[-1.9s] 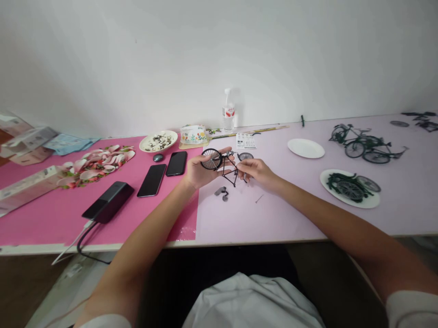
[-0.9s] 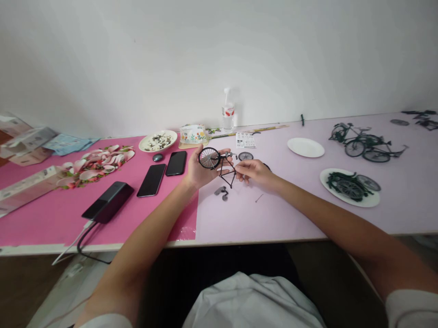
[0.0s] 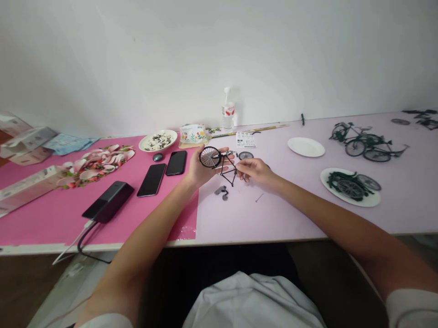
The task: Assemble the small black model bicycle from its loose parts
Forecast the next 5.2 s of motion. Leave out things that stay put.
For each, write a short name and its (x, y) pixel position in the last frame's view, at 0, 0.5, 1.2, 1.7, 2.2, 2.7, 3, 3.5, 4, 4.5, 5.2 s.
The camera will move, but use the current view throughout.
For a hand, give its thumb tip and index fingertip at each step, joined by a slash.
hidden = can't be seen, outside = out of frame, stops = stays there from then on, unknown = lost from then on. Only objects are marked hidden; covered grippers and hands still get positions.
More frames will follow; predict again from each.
black model bicycle frame with front wheel: (220, 162) (238, 147) (234, 151) (236, 152) (228, 153) (220, 154) (218, 153) (211, 153) (211, 159) stops
thin black bicycle stay piece: hidden (244, 176) (244, 176) (244, 176) (244, 176) (244, 176) (244, 176) (247, 161) (240, 165) (237, 167) (233, 169)
left hand: (205, 142)/(228, 150) (226, 159)/(229, 156) (241, 175)/(240, 160) (240, 168)/(239, 164) (226, 160)/(230, 160) (215, 158)/(221, 158) (212, 154)/(218, 157) (206, 151)/(209, 157) (202, 162)/(200, 167) (234, 164)/(231, 166) (235, 163)/(231, 168)
right hand: (235, 166)/(237, 172) (246, 149)/(250, 152) (235, 168)/(239, 162) (234, 169)/(234, 164) (251, 148)/(246, 157) (245, 166)/(246, 169) (245, 173)/(248, 174) (247, 159)/(250, 164) (247, 158)/(249, 164) (243, 160)/(244, 166) (249, 182)/(250, 184)

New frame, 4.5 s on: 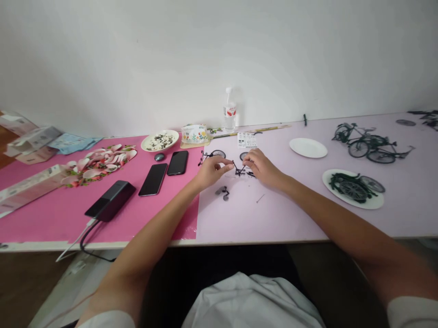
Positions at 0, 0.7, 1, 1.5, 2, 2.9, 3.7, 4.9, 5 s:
left hand: (235, 165)/(232, 166) (236, 164)/(232, 168) (237, 165)/(233, 170) (238, 165)/(234, 170) (236, 165)/(233, 169) (236, 166)/(233, 169) (236, 168)/(234, 171) (240, 173)/(242, 175) (240, 173)/(241, 175)
right hand: (244, 161)/(245, 167) (250, 183)/(251, 185) (248, 187)/(250, 190) (247, 184)/(250, 190) (244, 182)/(247, 187) (242, 185)/(248, 191) (243, 180)/(243, 183) (240, 168)/(241, 170) (240, 167)/(240, 169)

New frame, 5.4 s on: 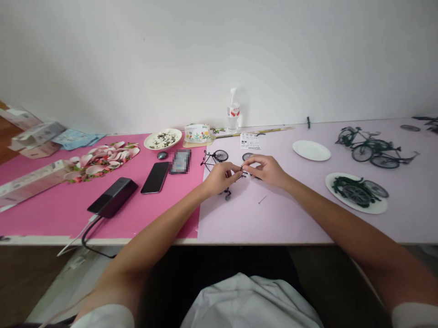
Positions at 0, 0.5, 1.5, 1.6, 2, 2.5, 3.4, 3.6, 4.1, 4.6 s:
thin black bicycle stay piece: (241, 173) (239, 176) (238, 171) (238, 171) (235, 167) (235, 166) (237, 170) (238, 170) (233, 167) (232, 162)
small black screwdriver: hidden hidden (255, 168) (260, 161) (250, 156) (247, 159) (250, 163) (249, 166) (259, 161) (257, 166)
left hand: (242, 174)/(243, 175) (245, 170)/(241, 178) (242, 168)/(239, 169) (242, 167)/(239, 168) (239, 163)/(237, 163) (239, 163)/(237, 164) (242, 166)/(241, 166) (243, 168)/(241, 168) (237, 164)/(235, 164) (234, 163)/(233, 164)
right hand: (242, 168)/(242, 169) (242, 168)/(242, 170) (257, 167)/(258, 169) (257, 161)/(256, 163) (253, 155)/(248, 156) (250, 158)/(245, 160) (245, 162)/(249, 167) (246, 160)/(252, 173) (253, 172)/(258, 170) (256, 177)/(261, 173)

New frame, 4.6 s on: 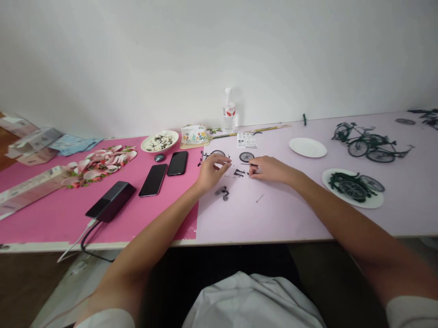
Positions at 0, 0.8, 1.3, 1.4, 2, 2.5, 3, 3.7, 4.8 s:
thin black bicycle stay piece: (229, 162) (234, 165) (237, 170) (237, 170) (237, 171) (237, 171) (239, 171) (236, 174) (234, 170)
small black screwdriver: (254, 165) (252, 156) (254, 152) (253, 152) (252, 155) (252, 154) (256, 153) (253, 154) (247, 159)
left hand: (231, 163)/(230, 163) (230, 158)/(228, 161) (235, 162)/(234, 164) (235, 162)/(235, 164) (235, 162)/(235, 163) (235, 162)/(235, 162) (239, 165)/(236, 164) (242, 170)/(242, 172) (236, 164)/(234, 164)
right hand: (254, 176)/(258, 172) (247, 167)/(252, 165) (245, 161)/(253, 161) (244, 162)/(253, 161) (244, 163)/(251, 163) (242, 166)/(252, 163) (243, 166)/(254, 159) (240, 167)/(252, 162) (242, 162)/(241, 163)

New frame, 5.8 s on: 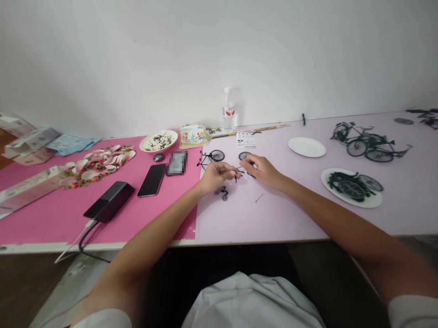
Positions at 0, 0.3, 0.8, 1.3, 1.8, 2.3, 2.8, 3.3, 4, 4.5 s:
black model bicycle frame with front wheel: (210, 159) (210, 159) (210, 159) (210, 159) (210, 159) (210, 159) (210, 159) (210, 159) (212, 157) (221, 158)
thin black bicycle stay piece: (237, 175) (239, 177) (234, 170) stops
left hand: (239, 173)/(236, 174) (241, 176)/(237, 176) (236, 166)/(234, 167) (234, 166)/(233, 166) (234, 162)/(234, 160) (236, 164)/(233, 164) (235, 165)/(234, 163) (204, 158)/(197, 156) (212, 161)/(208, 165) (223, 163)/(218, 162)
right hand: (239, 162)/(250, 169) (240, 160)/(248, 175) (242, 161)/(240, 164) (234, 172)/(235, 171) (236, 170)/(237, 170) stops

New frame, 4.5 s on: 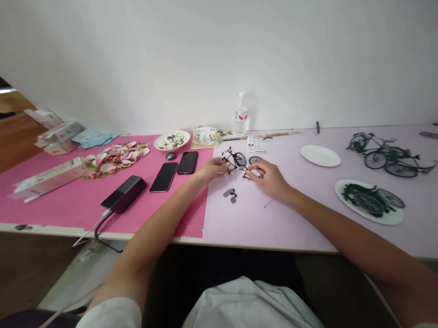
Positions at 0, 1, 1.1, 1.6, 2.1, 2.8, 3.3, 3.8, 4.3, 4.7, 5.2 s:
black model bicycle frame with front wheel: (233, 160) (238, 156) stops
left hand: (233, 165)/(228, 164) (245, 169)/(235, 163) (245, 169)/(235, 163) (246, 170)/(235, 164) stops
right hand: (248, 172)/(248, 172) (247, 169)/(250, 169) (247, 169)/(250, 169) (247, 170)/(249, 170) (247, 170)/(248, 171) (245, 171)/(244, 172) (245, 172)/(244, 172) (250, 169)/(244, 164) (257, 163)/(251, 161) (254, 163)/(252, 164) (250, 167)/(252, 165)

